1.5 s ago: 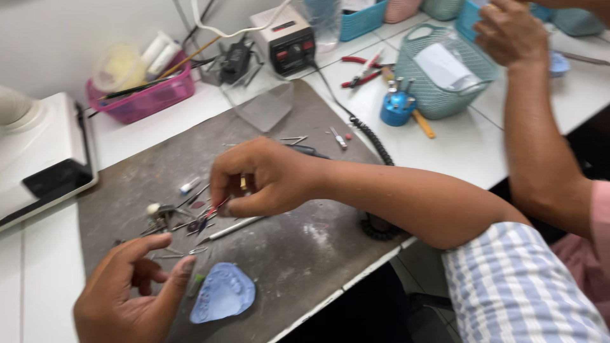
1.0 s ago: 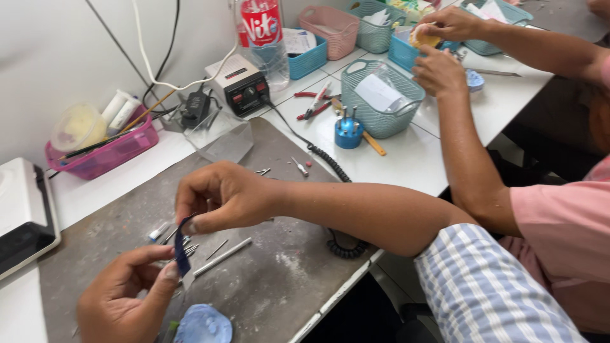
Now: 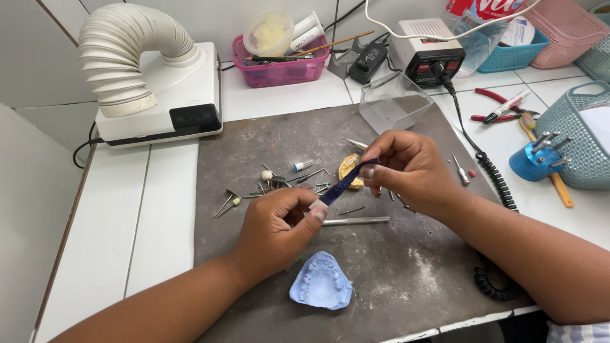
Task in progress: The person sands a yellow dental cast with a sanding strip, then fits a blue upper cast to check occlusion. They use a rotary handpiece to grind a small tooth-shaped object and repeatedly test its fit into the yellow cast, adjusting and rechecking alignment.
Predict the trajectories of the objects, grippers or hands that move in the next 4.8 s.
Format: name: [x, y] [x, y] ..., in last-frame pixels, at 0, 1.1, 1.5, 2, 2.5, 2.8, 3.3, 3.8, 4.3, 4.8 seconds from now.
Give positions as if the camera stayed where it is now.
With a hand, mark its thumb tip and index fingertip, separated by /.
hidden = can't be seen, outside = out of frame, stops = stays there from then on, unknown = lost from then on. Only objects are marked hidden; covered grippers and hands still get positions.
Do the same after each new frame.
red and dark blue paper strip: [341, 186] [313, 181] [321, 182] [357, 200] [366, 205] [349, 220] [349, 219] [350, 211] [360, 207] [365, 213]
yellow dental cast: [350, 171] [323, 227] [331, 220] [333, 212] [339, 206] [321, 211] [313, 210] [316, 203] [322, 209] [330, 218]
left hand: [322, 213]/[318, 210] [305, 196]/[307, 197] [312, 200]/[312, 197] [320, 212]/[328, 195] [324, 214]/[338, 179] [303, 214]/[321, 187] [291, 204]/[316, 183] [299, 205]/[314, 189] [308, 211]/[325, 189] [321, 227]/[336, 196]
right hand: [368, 173]/[368, 163] [336, 264]/[339, 183] [358, 247]/[332, 166] [351, 235]/[333, 192] [349, 241]/[343, 186] [351, 250]/[344, 189] [350, 226]/[346, 195] [349, 219]/[347, 186] [349, 225]/[345, 191] [344, 232]/[347, 199]

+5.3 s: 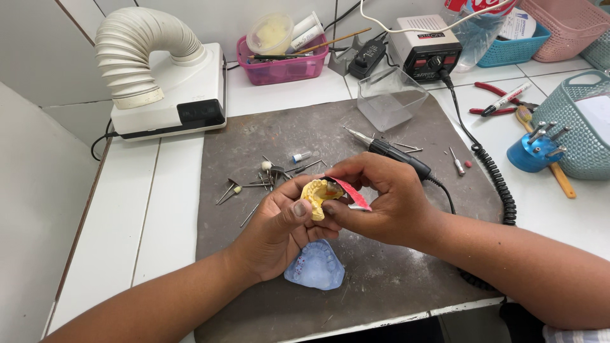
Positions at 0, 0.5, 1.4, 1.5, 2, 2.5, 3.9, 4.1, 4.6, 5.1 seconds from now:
red and dark blue paper strip: [350, 192] [353, 181] [364, 153] [362, 155] [360, 167] [349, 186] [356, 185] [357, 209] [341, 193] [352, 172]
yellow dental cast: [319, 195] [318, 199] [314, 182] [314, 184] [324, 195] [321, 198] [319, 201] [325, 217] [316, 213] [321, 184]
small white tooth-shaped piece: [334, 187] [332, 190] [328, 177] [329, 180] [338, 189] hidden [336, 192] [334, 208] [325, 197] [334, 173]
left hand: [301, 201]/[329, 184] [306, 204]/[326, 185] [290, 178]/[310, 178] [294, 184]/[312, 177] [309, 195]/[314, 165] [308, 195]/[326, 177] [293, 204]/[324, 187] [311, 219]/[327, 188] [308, 186]/[316, 172] [315, 206]/[316, 168]
right hand: [329, 210]/[331, 176] [343, 195]/[342, 178] [360, 166]/[357, 161] [359, 165]/[355, 162] [350, 181]/[352, 175] [344, 202]/[342, 187] [342, 217]/[336, 187] [343, 216]/[341, 189] [339, 205]/[330, 188] [339, 186]/[334, 172]

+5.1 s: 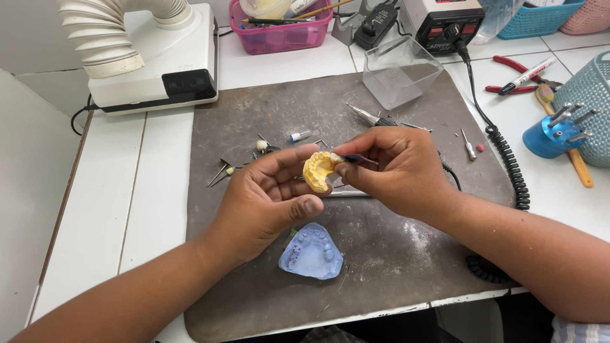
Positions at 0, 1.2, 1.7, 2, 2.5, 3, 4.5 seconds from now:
red and dark blue paper strip: [355, 158] [352, 139] [349, 156] [351, 156] [348, 158] [350, 148] [350, 167]
small white tooth-shaped piece: [335, 159] [335, 162] [335, 162] [334, 165] [334, 165] [334, 167] [339, 172]
left hand: [313, 196]/[316, 152] [298, 179]/[318, 148] [301, 182]/[318, 150] stops
right hand: [340, 173]/[336, 158] [350, 155]/[339, 165] [338, 186]/[328, 151] [338, 188]/[330, 152] [338, 190]/[332, 153] [339, 189]/[339, 142] [345, 197]/[345, 147]

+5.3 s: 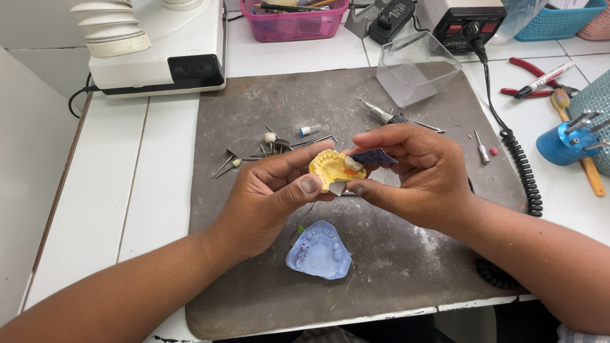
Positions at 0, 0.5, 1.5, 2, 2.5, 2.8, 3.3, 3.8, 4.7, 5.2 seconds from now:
red and dark blue paper strip: [372, 157] [368, 136] [338, 103] [325, 102] [321, 100] [345, 120] [360, 154] [351, 167] [346, 174] [340, 192]
yellow dental cast: [335, 169] [332, 163] [307, 140] [295, 134] [292, 133] [310, 149] [326, 165] [328, 169] [326, 172] [321, 171]
blue dental cast: [318, 251] [318, 251] [318, 251] [315, 261] [392, 118] [402, 106] [367, 132] [353, 142] [344, 155] [336, 161]
small white tooth-shaped piece: [353, 164] [350, 158] [324, 133] [311, 128] [306, 127] [326, 145] [342, 164] hidden hidden hidden
left hand: [313, 178]/[332, 147] [310, 174]/[328, 144] [277, 149]/[302, 122] [263, 137]/[292, 115] [261, 136]/[291, 117] [277, 149]/[310, 132] [307, 168]/[326, 149] [317, 177]/[330, 155] [320, 182]/[331, 157] [319, 185]/[328, 153]
right hand: [358, 190]/[358, 143] [356, 186]/[367, 129] [361, 160]/[356, 137] [347, 296]/[292, 236] [431, 133]/[377, 90] [439, 77]/[371, 87] [408, 131]/[358, 109] [381, 170]/[346, 120] [375, 191]/[338, 128] [363, 208]/[335, 131]

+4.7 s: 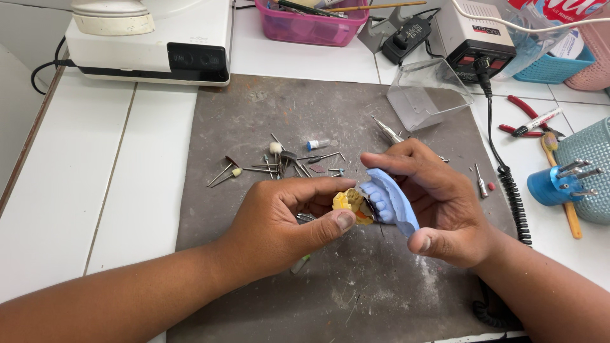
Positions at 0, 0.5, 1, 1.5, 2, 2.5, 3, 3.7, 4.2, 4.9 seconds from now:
red and dark blue paper strip: [373, 211] [366, 231] [356, 222] [344, 212] [331, 201] [339, 221] [333, 244] [339, 277] [351, 283] [353, 283]
yellow dental cast: [351, 206] [346, 204] [344, 203] [352, 238] [356, 231] [366, 244] [368, 244] [362, 249] stops
blue dental cast: [389, 201] [378, 206] [372, 211] [386, 244] [379, 216] [381, 220] [353, 216] [339, 229] [342, 237] [350, 241]
left hand: [347, 219]/[353, 186] [348, 223]/[352, 183] [350, 231]/[345, 178] [350, 260]/[353, 218] [359, 260]/[352, 230] [373, 291]/[359, 207] [370, 280]/[370, 181] [374, 297]/[361, 200] [381, 305]/[370, 211] [373, 284]/[372, 207]
right hand: [420, 247]/[368, 159] [402, 261]/[366, 162] [386, 274]/[372, 164] [382, 299]/[387, 216] [382, 275]/[389, 190] [388, 267]/[393, 202] [378, 257]/[393, 204] [370, 276]/[372, 254] [368, 281]/[374, 250] [372, 265]/[378, 249]

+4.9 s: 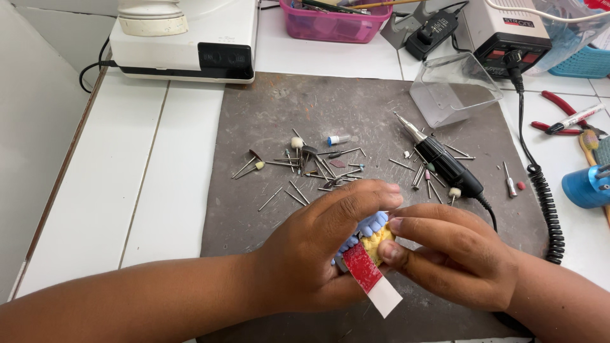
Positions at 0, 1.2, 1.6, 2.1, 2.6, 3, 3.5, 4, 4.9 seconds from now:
red and dark blue paper strip: [367, 274] [380, 232] [386, 273] [383, 282] [386, 275] [387, 270] [389, 269] [381, 152] [351, 174]
yellow dental cast: [376, 243] [376, 198] [387, 229] [391, 237] [388, 231] [390, 228] [392, 227] [396, 167] [390, 184]
blue dental cast: [364, 232] [351, 208] [358, 235] [363, 238] [362, 234] [364, 231] [366, 229] [337, 162] [316, 185]
left hand: [387, 276]/[386, 200] [357, 257]/[355, 168] [352, 278]/[370, 197] [358, 280]/[377, 200] [358, 277]/[375, 194] [362, 275]/[378, 191] [360, 272]/[378, 189] [357, 192]/[337, 122] [315, 149]/[316, 145]
right hand: [386, 259]/[392, 242] [377, 242]/[388, 204] [389, 259]/[398, 226] [384, 275]/[409, 236] [388, 268]/[401, 228] [386, 260]/[401, 223] [388, 261]/[404, 227] [422, 167]/[403, 138] [382, 179]/[374, 168]

